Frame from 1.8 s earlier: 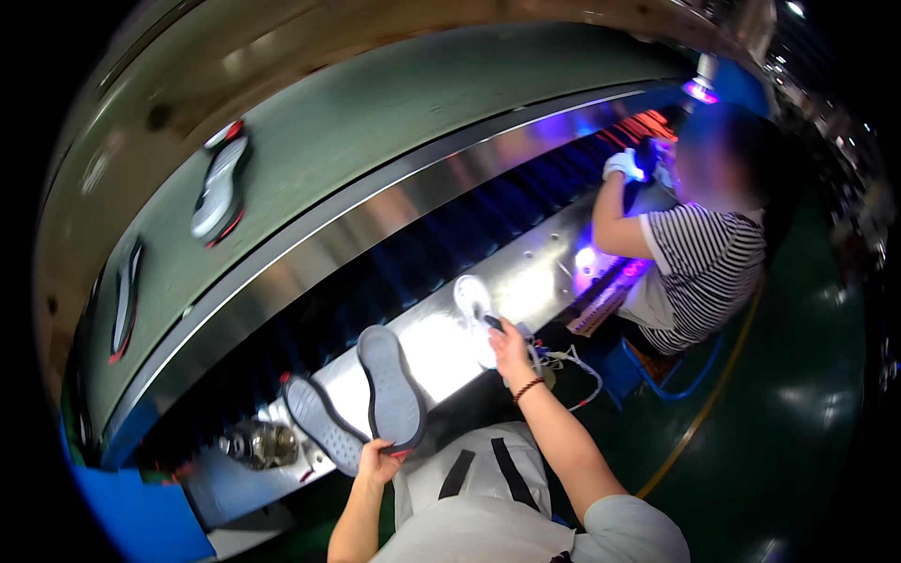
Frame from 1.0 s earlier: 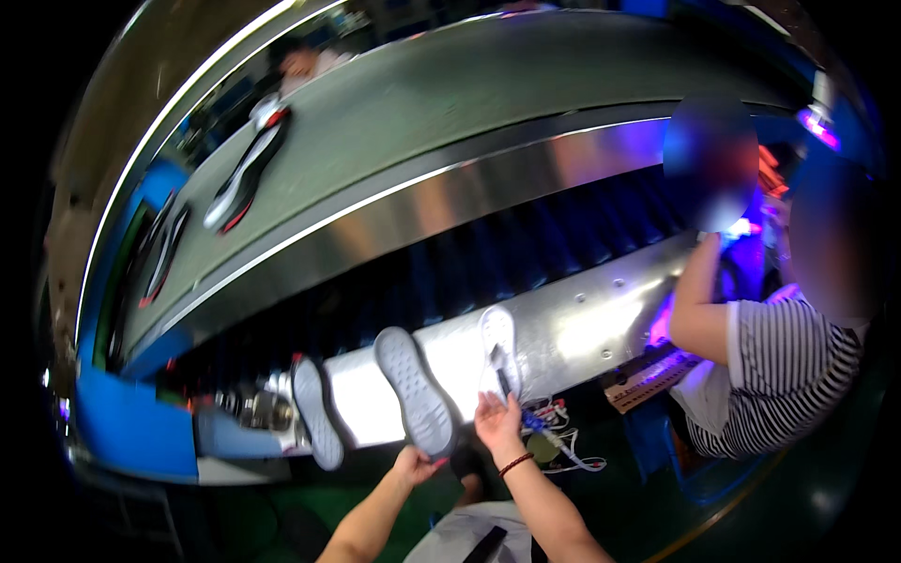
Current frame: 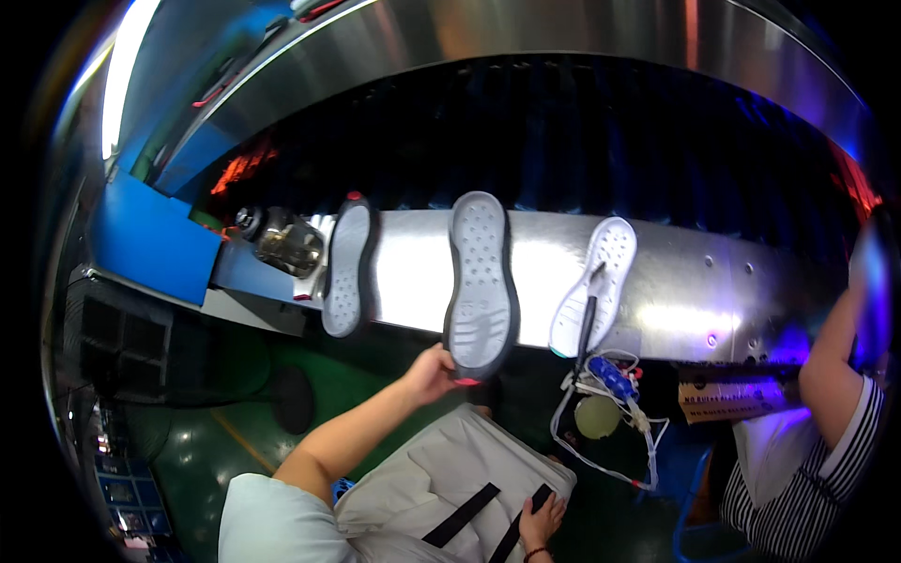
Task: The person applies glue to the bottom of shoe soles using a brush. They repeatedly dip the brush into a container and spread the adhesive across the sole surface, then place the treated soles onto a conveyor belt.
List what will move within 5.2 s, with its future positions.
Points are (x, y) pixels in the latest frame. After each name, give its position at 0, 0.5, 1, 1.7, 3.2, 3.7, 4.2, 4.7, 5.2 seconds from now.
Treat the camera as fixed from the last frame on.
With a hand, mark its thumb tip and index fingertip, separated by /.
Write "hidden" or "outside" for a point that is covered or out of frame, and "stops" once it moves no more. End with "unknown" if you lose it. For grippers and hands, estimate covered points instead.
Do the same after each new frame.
grey shoe sole with black rim and red tip: (480, 287) (466, 274) (461, 272) (465, 273) (482, 276) (405, 366) (305, 367) (244, 355) (171, 270)
left hand: (453, 362)/(468, 350) (422, 302)/(433, 313) (418, 299)/(432, 310) (421, 299)/(434, 311) (446, 302)/(451, 313) (350, 343)/(353, 324) (312, 337)/(312, 320) (451, 146)/(469, 131) (447, 90)/(474, 106)
right hand: (526, 504)/(556, 496) (546, 482)/(574, 480) (550, 478)/(572, 478) (565, 475)/(579, 474) (563, 481)/(585, 477) (521, 506)/(539, 489) (757, 276)/(783, 242) (558, 488)/(560, 433) (491, 495)/(498, 433)

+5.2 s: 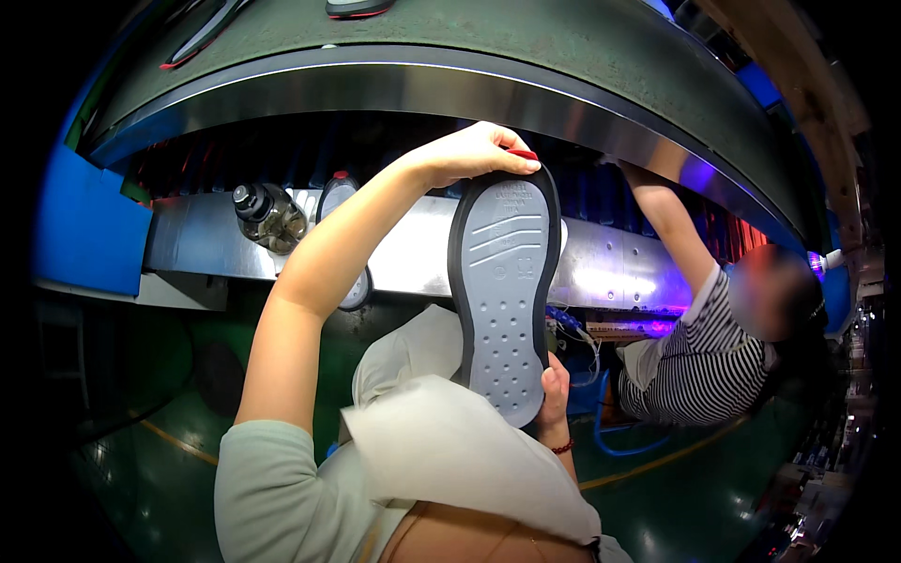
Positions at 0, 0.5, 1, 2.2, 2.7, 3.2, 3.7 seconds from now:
grey shoe sole with black rim and red tip: (505, 289) (505, 276) (520, 305) (493, 268) (490, 264) (495, 256) (495, 256)
grey shoe sole with black rim and red tip: (336, 201) (336, 201) (336, 201) (365, 243) (400, 245) stops
black-handled glue brush with tube: (557, 285) (557, 285) (557, 285) (557, 285) (557, 285) (557, 285) (580, 277)
left hand: (538, 169)/(533, 170) (528, 162)/(522, 163) (522, 181)/(516, 179) (375, 296)/(371, 294) (388, 334)/(373, 311) (389, 345)/(373, 321) (381, 341)/(365, 315)
right hand: (544, 372)/(525, 345) (539, 375)/(523, 346) (540, 374)/(526, 346) (497, 297)/(486, 296) (494, 299)/(487, 301) (568, 325)/(534, 317) (585, 305)/(574, 295)

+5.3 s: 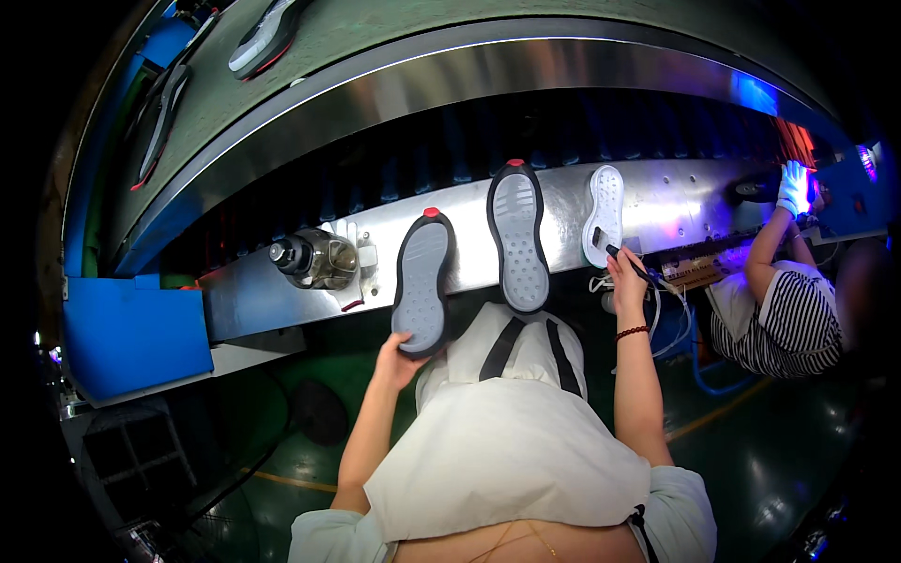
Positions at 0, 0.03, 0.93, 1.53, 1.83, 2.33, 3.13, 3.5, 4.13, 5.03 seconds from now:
grey shoe sole with black rim and red tip: (422, 283) (422, 282) (449, 263) (581, 218) (616, 234) (607, 242) (625, 238) (619, 217) (592, 160) (609, 120)
black-handled glue brush with tube: (621, 256) (623, 257) (639, 253) (656, 246) (670, 211) (655, 178) (659, 217) (667, 256) (686, 282) (664, 272)
left hand: (409, 335)/(418, 323) (406, 337)/(415, 324) (379, 283)/(452, 241) (519, 191)/(562, 186) (549, 207)/(605, 200) (545, 219)/(600, 212) (556, 197)/(623, 199) (546, 180)/(615, 174) (513, 145)/(604, 111) (553, 190)/(593, 160)
right hand: (620, 252)/(619, 247) (621, 253)/(620, 248) (643, 254)/(642, 244) (677, 253)/(670, 234) (686, 213)/(679, 198) (660, 176)/(656, 162) (669, 223)/(664, 205) (677, 256)/(673, 237) (687, 285)/(690, 265) (682, 285)/(677, 264)

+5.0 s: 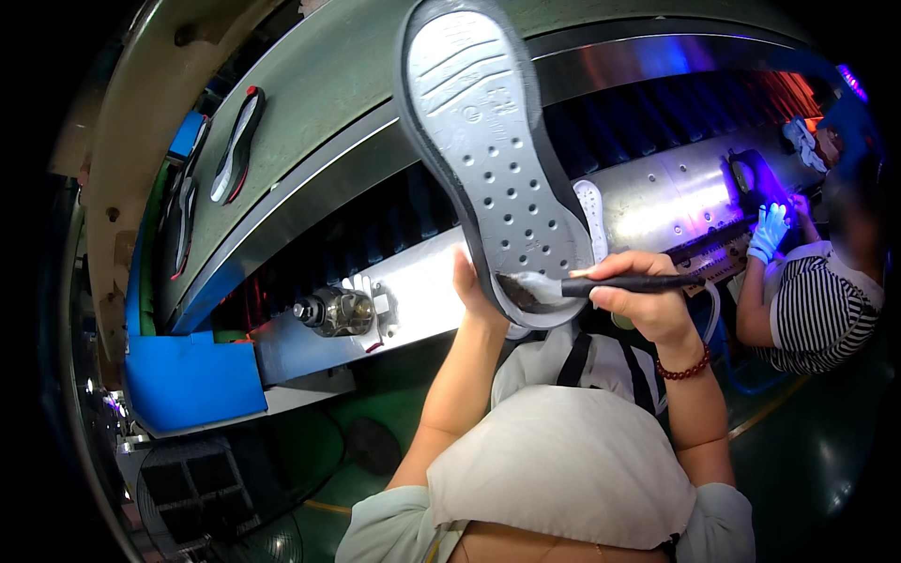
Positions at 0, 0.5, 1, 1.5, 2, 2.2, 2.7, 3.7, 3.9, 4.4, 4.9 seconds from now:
grey shoe sole with black rim and red tip: (493, 158) (567, 193) (579, 279) (559, 297) (532, 281) (513, 268) (497, 263) (471, 236) (491, 210) (503, 200) (515, 199)
black-handled glue brush with tube: (594, 287) (619, 328) (620, 327) (639, 308) (638, 349) (614, 306) (579, 394) (614, 345) (587, 337) (576, 344) (575, 336)
left hand: (444, 242)/(495, 198) (490, 238)/(532, 224) (518, 257)/(558, 256) (489, 265)/(536, 266) (427, 253)/(475, 246) (448, 235)/(515, 213) (426, 243)/(500, 211) (369, 223)/(441, 161) (409, 286)/(498, 223) (450, 275)/(498, 236) (440, 264)/(482, 232)
right hand: (597, 301)/(588, 280) (612, 341)/(598, 327) (617, 344)/(603, 333) (631, 334)/(621, 322) (635, 356)/(628, 345) (610, 313)/(602, 297) (567, 384)/(560, 376) (610, 361)/(603, 346) (598, 348)/(592, 329) (563, 361)/(558, 346) (571, 357)/(563, 344)

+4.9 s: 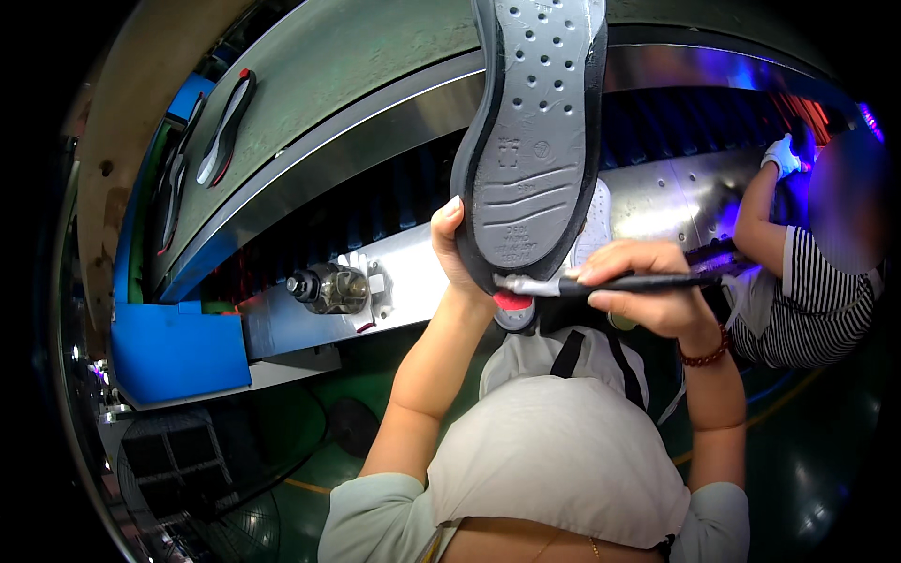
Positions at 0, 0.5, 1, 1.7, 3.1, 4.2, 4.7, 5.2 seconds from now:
grey shoe sole with black rim and red tip: (532, 141) (595, 224) (572, 262) (565, 261) (567, 240) (563, 237) (569, 227) (572, 241)
black-handled glue brush with tube: (598, 284) (630, 300) (666, 320) (697, 277) (597, 231) (629, 254) (604, 278) (618, 281)
left hand: (451, 207)/(497, 176) (526, 204)/(564, 217) (515, 240)/(541, 255) (476, 261)/(502, 263) (537, 269)/(566, 264) (515, 251)/(556, 253) (515, 237)/(561, 242) (529, 245)/(572, 249)
right hand: (595, 309)/(587, 293) (623, 321)/(610, 308) (655, 330)/(644, 324) (684, 293)/(674, 280) (586, 242)/(597, 216) (639, 254)/(632, 247) (607, 278)/(602, 273) (615, 277)/(616, 268)

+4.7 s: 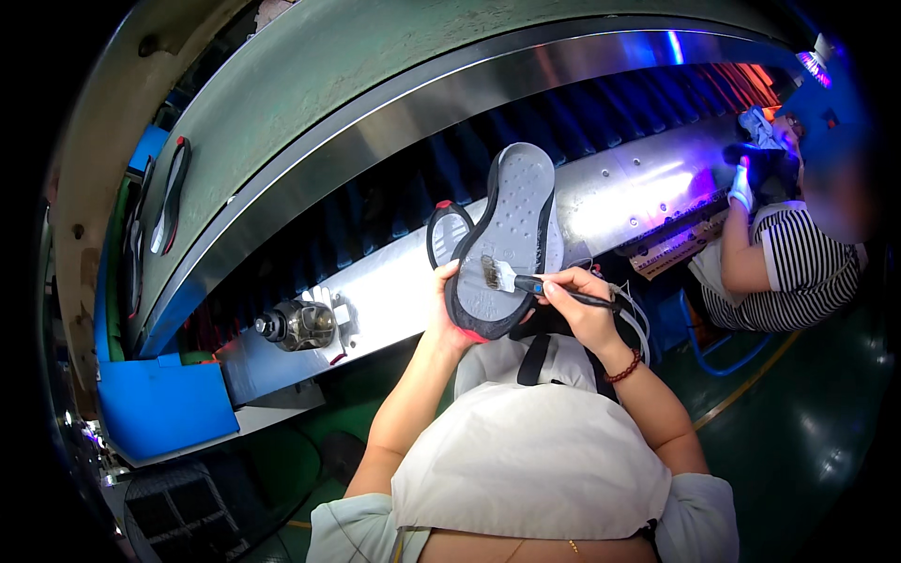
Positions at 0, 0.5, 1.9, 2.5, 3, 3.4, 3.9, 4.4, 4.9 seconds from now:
grey shoe sole with black rim and red tip: (449, 236) (449, 236) (449, 236) (449, 236) (455, 256) (453, 257) (453, 256) (457, 252) (463, 253)
grey shoe sole with black rim and red tip: (504, 243) (510, 257) (357, 201) (256, 121) stops
black-handled glue brush with tube: (546, 287) (562, 287) (601, 272) (596, 293) (585, 282) (594, 280) (596, 281) (602, 281) (607, 280)
left hand: (453, 261)/(500, 257) (468, 267)/(513, 262) (280, 296)/(330, 241) (435, 301)/(433, 300) (472, 318)/(477, 318) (473, 317)/(480, 315) (479, 318)/(479, 314) (479, 319)/(475, 317) (478, 319)/(473, 318)
right hand: (549, 287)/(544, 282) (559, 284)/(559, 275) (632, 270)/(625, 269) (627, 293)/(619, 292) (615, 283)/(607, 279) (616, 286)/(604, 274) (615, 286)/(604, 275) (617, 286)/(608, 274) (621, 286)/(612, 273)

